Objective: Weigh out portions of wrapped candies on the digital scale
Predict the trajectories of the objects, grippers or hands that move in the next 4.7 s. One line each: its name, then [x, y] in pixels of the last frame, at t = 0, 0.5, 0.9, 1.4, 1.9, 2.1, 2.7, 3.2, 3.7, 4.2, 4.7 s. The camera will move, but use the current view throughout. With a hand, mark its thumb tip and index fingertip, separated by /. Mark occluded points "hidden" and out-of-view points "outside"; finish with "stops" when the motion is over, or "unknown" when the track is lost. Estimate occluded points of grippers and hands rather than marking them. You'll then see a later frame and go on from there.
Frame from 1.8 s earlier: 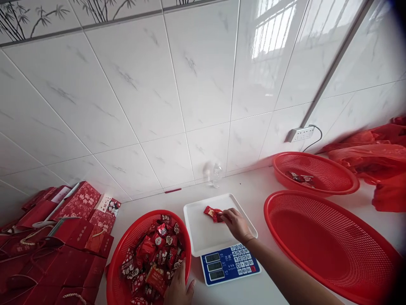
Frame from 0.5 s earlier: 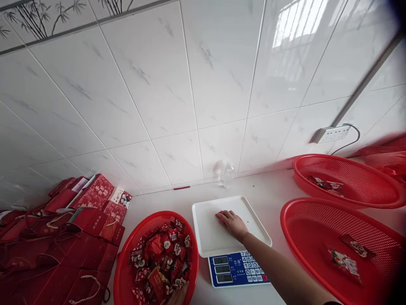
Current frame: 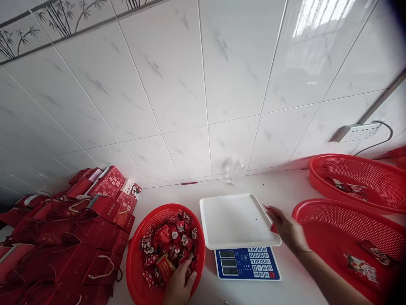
small bunch of red candies: [272, 223] [300, 232] [325, 240] stops
narrow red wrapped candy: hidden hidden hidden hidden [198, 264] [212, 261] [225, 219] stops
small red wrapped candy: hidden hidden hidden hidden [208, 253] [223, 250] [240, 231] stops
red and gold snack packet: [166, 268] hidden hidden hidden hidden hidden hidden hidden hidden [169, 244] [230, 266]
square red wrapped candy: hidden hidden hidden hidden hidden hidden hidden hidden hidden [157, 238] [210, 263]
red and white snack packet: hidden hidden [176, 240] [167, 242] [178, 229] stops
left hand: [193, 273]/[191, 259] [191, 228]/[186, 217] [172, 261]/[182, 255] [172, 260]/[178, 250] [201, 246]/[200, 245] [218, 249]/[215, 246] [219, 212]/[216, 206] [167, 262]/[157, 247] [169, 266]/[172, 256] [161, 236]/[162, 234] [218, 254]/[214, 250]
right hand: [268, 214]/[267, 208] [300, 239]/[303, 232] [271, 248]/[267, 239] [234, 266]/[227, 258] [216, 258]/[211, 252] [221, 248]/[220, 245] [242, 251]/[241, 243] [240, 277]/[237, 272] [236, 277]/[233, 273] [237, 278]/[235, 273] [230, 264]/[227, 262]

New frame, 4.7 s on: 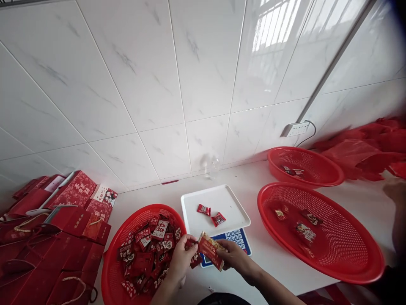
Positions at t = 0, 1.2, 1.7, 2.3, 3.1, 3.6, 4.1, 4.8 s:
red and gold snack packet: [211, 251] [220, 206] stops
square red wrapped candy: [193, 252] [204, 217] stops
dark red cartoon candy: hidden [208, 248] [223, 244] [213, 214] [209, 210] stops
plain red candy pouch: hidden hidden hidden [165, 250] [208, 268] [195, 257] [141, 264] hidden
left hand: [200, 243]/[196, 241] [212, 261]/[206, 230] [168, 268]/[165, 248] [165, 254]/[166, 245] [217, 272]/[214, 266] [200, 255]/[199, 257] [168, 280]/[161, 254] [163, 240]/[160, 248]
right hand: [211, 249]/[208, 248] [205, 251]/[203, 252] [222, 243]/[228, 255] [218, 221]/[217, 215] [210, 264]/[218, 267] [210, 259]/[209, 264] [217, 261]/[216, 262] [223, 261]/[221, 261]

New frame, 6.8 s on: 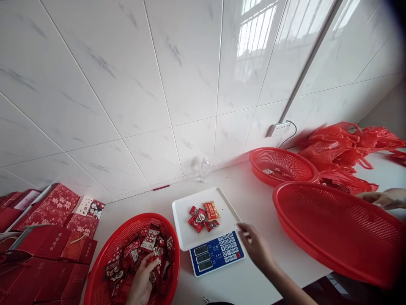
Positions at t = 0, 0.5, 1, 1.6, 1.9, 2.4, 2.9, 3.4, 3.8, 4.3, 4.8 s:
large red plastic colander: [339, 230] [307, 226] [289, 223] stops
narrow red wrapped candy: [195, 211] [195, 211] [195, 211] [195, 211] [195, 211] [195, 211] [195, 211] [195, 211] [195, 211] [199, 221] hidden
small red wrapped candy: [212, 225] [212, 225] [212, 225] [212, 225] [212, 225] [212, 225] [206, 216] [244, 225] [268, 231] stops
red and gold snack packet: [211, 211] [211, 211] [211, 211] [217, 206] [248, 199] [282, 225] stops

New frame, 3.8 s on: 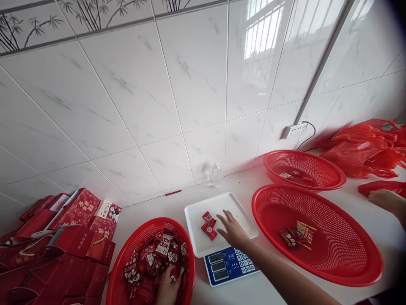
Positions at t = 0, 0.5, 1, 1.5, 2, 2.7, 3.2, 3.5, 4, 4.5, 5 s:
narrow red wrapped candy: [208, 218] [212, 227] hidden hidden hidden hidden hidden hidden hidden hidden hidden
plain red candy pouch: hidden hidden hidden [166, 271] [209, 244] [226, 217] stops
long red patterned candy: hidden hidden hidden [158, 270] [205, 236] [206, 209] stops
red printed candy packet: hidden hidden hidden hidden hidden hidden hidden hidden [182, 244] [226, 234] [218, 224]
red heart-print candy: hidden hidden hidden hidden hidden hidden hidden hidden [173, 250] [209, 228] [203, 213]
red cartoon candy packet: hidden hidden hidden hidden hidden hidden hidden hidden [178, 262] [213, 241] [217, 254]
left hand: [180, 278]/[175, 267] [178, 284]/[174, 271] [179, 289]/[172, 261] [165, 266]/[166, 264] [209, 238]/[205, 237] [199, 228]/[194, 220] [170, 302]/[165, 270] [165, 274]/[165, 270] [180, 248]/[179, 244] [214, 231]/[213, 222] [221, 245]/[215, 236]
right hand: [218, 228]/[217, 214] [215, 230]/[208, 228] [275, 228]/[274, 218] [235, 250]/[228, 244] [214, 246]/[210, 242] [226, 228]/[226, 226] [233, 260]/[230, 259] [226, 258]/[223, 256] [222, 256]/[219, 254] [226, 228]/[226, 230] [222, 243]/[218, 242]

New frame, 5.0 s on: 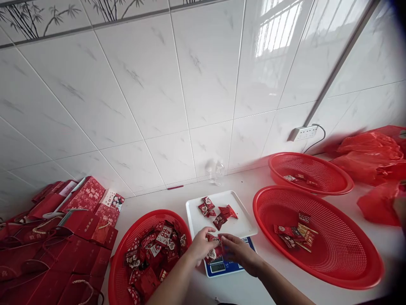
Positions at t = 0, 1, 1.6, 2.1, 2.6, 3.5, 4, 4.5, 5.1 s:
round red candy basket: [150, 260] [150, 260] [150, 260] [150, 260] [150, 260] hidden hidden [151, 243] [153, 242]
large red plastic colander: [310, 174] [310, 174] [310, 174] [310, 174] [310, 174] [310, 174] [310, 174] [332, 232] [312, 214]
red printed candy packet: [219, 221] [219, 221] [221, 209] stops
red cartoon candy packet: [216, 247] [211, 225] stops
dark red wrapped candy: [211, 253] [185, 260] [181, 269] [185, 270] [176, 255] hidden hidden hidden hidden
left hand: [220, 239]/[215, 230] [186, 258]/[184, 248] [181, 264]/[179, 256] [184, 277]/[184, 260] [176, 258]/[177, 245] unknown
right hand: [221, 236]/[218, 235] [221, 226]/[219, 218] [227, 224]/[225, 210] [225, 262]/[222, 257] [219, 292]/[217, 283] [264, 265]/[253, 255] [302, 217]/[301, 210] [279, 240]/[275, 225] [263, 225]/[258, 213]

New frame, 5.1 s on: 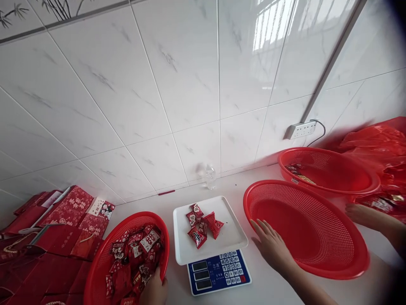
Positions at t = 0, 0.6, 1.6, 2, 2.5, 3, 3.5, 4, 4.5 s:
plain red candy pouch: [214, 225] [212, 220] [265, 231] [290, 218] stops
red printed candy packet: [207, 223] [207, 223] [207, 223] [207, 223] [204, 227] [217, 239] [265, 238] [285, 225] [285, 225]
left hand: [162, 278]/[162, 270] [161, 279]/[163, 270] [162, 278]/[162, 270] [162, 279]/[162, 271] [161, 280]/[162, 272] [161, 279]/[163, 273] [161, 278]/[163, 273] [161, 279]/[159, 268] [197, 240]/[193, 227]
right hand: [253, 237]/[249, 222] [216, 228]/[211, 213] [263, 226]/[261, 225] [274, 214]/[261, 209] [207, 231]/[200, 228] [219, 241]/[216, 241] [267, 235]/[266, 238] [252, 237]/[251, 230] [261, 248]/[257, 237]

